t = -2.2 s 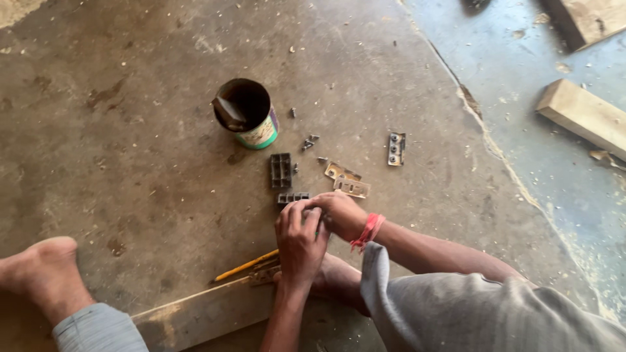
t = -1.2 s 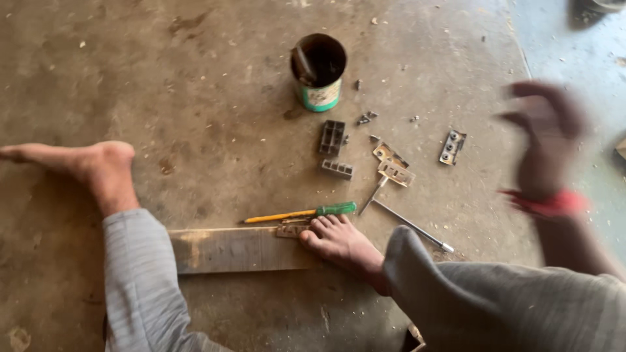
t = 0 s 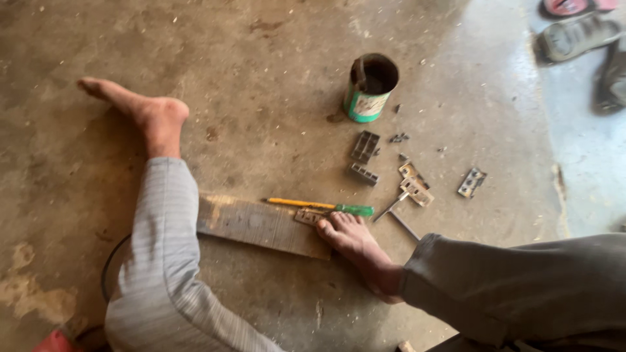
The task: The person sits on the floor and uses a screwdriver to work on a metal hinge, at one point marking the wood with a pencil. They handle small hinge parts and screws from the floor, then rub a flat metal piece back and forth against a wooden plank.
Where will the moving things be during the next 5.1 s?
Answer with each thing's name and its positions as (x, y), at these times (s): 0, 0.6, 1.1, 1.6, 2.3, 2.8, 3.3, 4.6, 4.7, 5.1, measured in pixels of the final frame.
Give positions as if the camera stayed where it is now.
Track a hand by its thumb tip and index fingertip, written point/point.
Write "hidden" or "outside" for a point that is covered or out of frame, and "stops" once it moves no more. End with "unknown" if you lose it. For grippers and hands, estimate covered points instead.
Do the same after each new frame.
yellow screwdriver with green handle: (319, 205) (319, 205) (319, 205) (319, 205) (321, 182) stops
slotted metal plate with thin blade: (309, 216) (309, 216) (309, 216) (309, 216) (309, 216) (303, 215) (325, 207) (438, 162) stops
left hand: (113, 25)/(87, 10) (104, 33)/(75, 18) (116, 22)/(95, 8) outside (308, 231)/(302, 218) (292, 225)/(288, 206) (310, 216)/(307, 212) (321, 215)/(313, 207) stops
right hand: (329, 234)/(324, 228) (326, 229)/(325, 228) (329, 235)/(318, 225) (327, 223)/(315, 211) (347, 199)/(349, 193) (316, 210)/(318, 208) (331, 206)/(329, 208) (371, 138)/(381, 122) (370, 132)/(381, 121) (368, 195)/(369, 178)

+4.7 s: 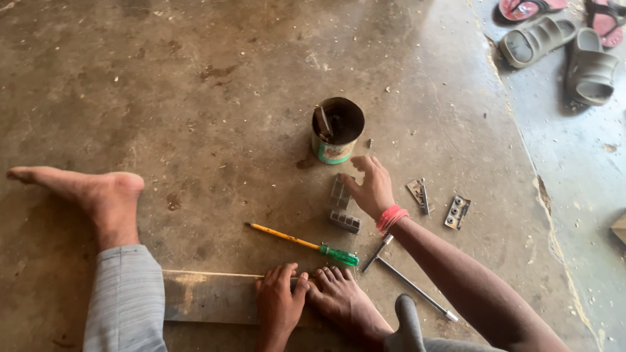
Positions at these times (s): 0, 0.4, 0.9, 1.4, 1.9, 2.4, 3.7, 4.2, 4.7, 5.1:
slotted metal hinge plate assembly: (396, 242) (396, 242) (396, 242) (396, 242) (396, 242) (396, 242) (396, 242) (396, 242) (377, 255) (259, 301)
dark three-hole metal plate: (395, 212) (395, 212) (395, 212) (395, 212) (403, 221) (404, 236) (408, 232) (411, 237) stops
left hand: (305, 275)/(295, 266) (306, 275)/(295, 265) (303, 278)/(292, 266) (303, 279)/(293, 266) (305, 274)/(297, 264) (327, 279)/(319, 269) (318, 284)/(309, 269) (321, 285)/(312, 270) (329, 278)/(326, 270) (252, 268)/(269, 287)
right hand: (344, 177)/(354, 163) (352, 245)/(350, 228) (374, 230)/(378, 220) (459, 213)/(467, 210) (406, 244)/(414, 243) (401, 267)/(402, 241) (399, 235)/(400, 215) (418, 237)/(423, 221) (378, 263)/(381, 261) (324, 261)/(326, 250)

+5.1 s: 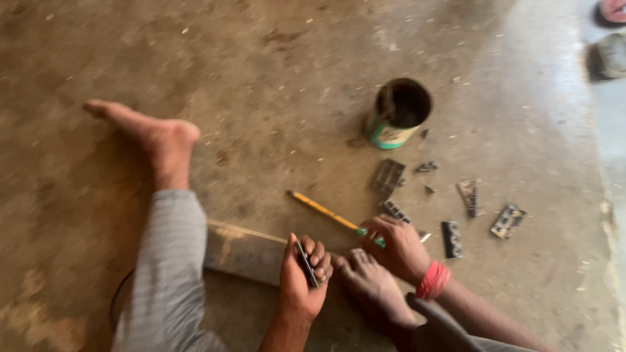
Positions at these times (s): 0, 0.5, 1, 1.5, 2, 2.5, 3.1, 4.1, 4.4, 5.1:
yellow screwdriver with green handle: (335, 217) (355, 224) (408, 278) (403, 288) (407, 286) (389, 292) (409, 300) outside outside (347, 299)
slotted metal hinge plate assembly: (306, 264) (251, 286) (227, 294) (237, 296) (249, 295) (276, 290) outside outside outside outside
left hand: (291, 235)/(305, 255) (256, 241)/(273, 264) (245, 247)/(265, 263) (254, 247)/(274, 268) (257, 250)/(281, 264) (270, 257)/(291, 258) (262, 296)/(273, 325) (255, 351)/outside outside (267, 288)/(273, 309)
right hand: (361, 242)/(364, 232) (378, 246)/(371, 238) (459, 300)/(435, 272) (464, 306)/(434, 281) (461, 302)/(435, 277) (457, 302)/(422, 276) (353, 275)/(341, 258) outside outside (380, 310)/(383, 288)

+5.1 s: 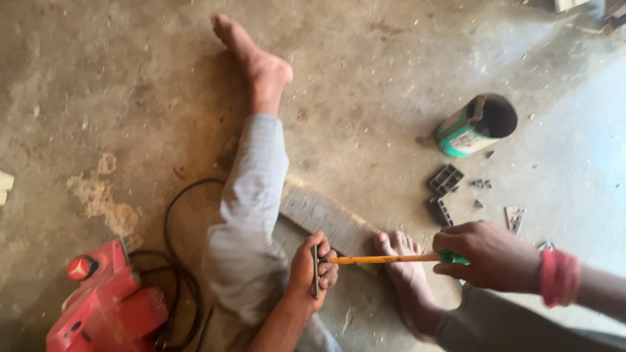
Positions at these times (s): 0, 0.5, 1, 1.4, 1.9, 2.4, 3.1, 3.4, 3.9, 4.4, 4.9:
yellow screwdriver with green handle: (401, 259) (422, 229) (414, 230) (409, 228) (415, 232) (404, 221) (391, 231) (459, 210) (489, 211) (407, 228) (397, 234)
slotted metal hinge plate assembly: (316, 271) (345, 227) (341, 229) (340, 229) (345, 229) (341, 226) (353, 242) (344, 234) (342, 228) (325, 217) (306, 210)
left hand: (319, 233)/(319, 253) (351, 193)/(348, 212) (347, 194)/(347, 215) (344, 193)/(345, 213) (349, 195)/(349, 214) (344, 193)/(347, 212) (352, 205)/(356, 224) (343, 197)/(349, 218) (340, 190)/(350, 212) (317, 179)/(333, 201) (297, 169)/(310, 193)
right hand: (436, 272)/(440, 257) (428, 233)/(433, 230) (400, 234)/(408, 227) (386, 230)/(394, 224) (383, 232)/(381, 219) (384, 221)/(386, 217) (373, 233)/(373, 228) (435, 197)/(438, 197) (470, 188)/(459, 188) (379, 226)/(383, 225) (434, 257)/(417, 232)

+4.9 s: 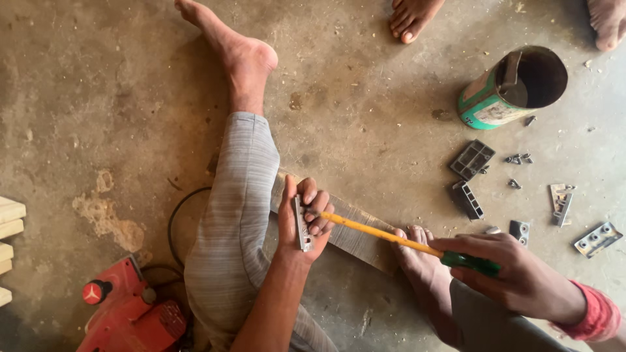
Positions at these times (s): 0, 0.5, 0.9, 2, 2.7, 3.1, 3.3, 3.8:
yellow screwdriver with green handle: (409, 243) (408, 255) (414, 256) (418, 258) (426, 325) (419, 335) (421, 331) (427, 327)
slotted metal hinge plate assembly: (301, 223) (306, 227) (308, 228) (313, 229) (306, 319) (294, 329) stops
left hand: (287, 176)/(304, 203) (295, 176)/(310, 206) (298, 178)/(313, 210) (301, 181)/(321, 206) (293, 267)/(305, 295) (290, 275)/(299, 306) stops
right hand: (454, 270)/(432, 241) (460, 282)/(437, 255) (466, 282)/(441, 257) (474, 280)/(448, 260) (485, 334)/(458, 320) (406, 249)/(404, 232) (410, 244)/(415, 230) (405, 237)/(413, 229)

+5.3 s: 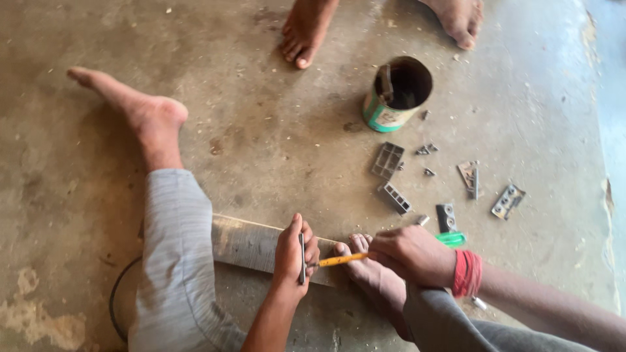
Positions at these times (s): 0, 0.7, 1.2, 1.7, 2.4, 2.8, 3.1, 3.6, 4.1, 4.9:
yellow screwdriver with green handle: (377, 253) (386, 247) (375, 247) (365, 250) (383, 243) (443, 197) (467, 198) (492, 221) (609, 237) (609, 237)
slotted metal hinge plate assembly: (302, 258) (308, 255) (304, 255) (312, 256) (321, 255) (314, 256) (324, 259) (330, 260) (362, 246) (355, 257)
left hand: (295, 214)/(303, 238) (299, 213)/(307, 235) (293, 213)/(304, 235) (297, 216)/(310, 237) (307, 218)/(320, 239) (305, 223)/(312, 233) (319, 228)/(323, 235) (331, 234)/(331, 240) (365, 219)/(362, 227) (353, 234)/(353, 244)
right hand: (375, 261)/(377, 256) (354, 259)/(359, 246) (353, 249)/(355, 242) (333, 266)/(322, 263) (336, 269)/(335, 260) (405, 186)/(407, 185) (433, 179)/(435, 176) (468, 229)/(477, 218) (408, 195)/(405, 193) (432, 162)/(433, 156)

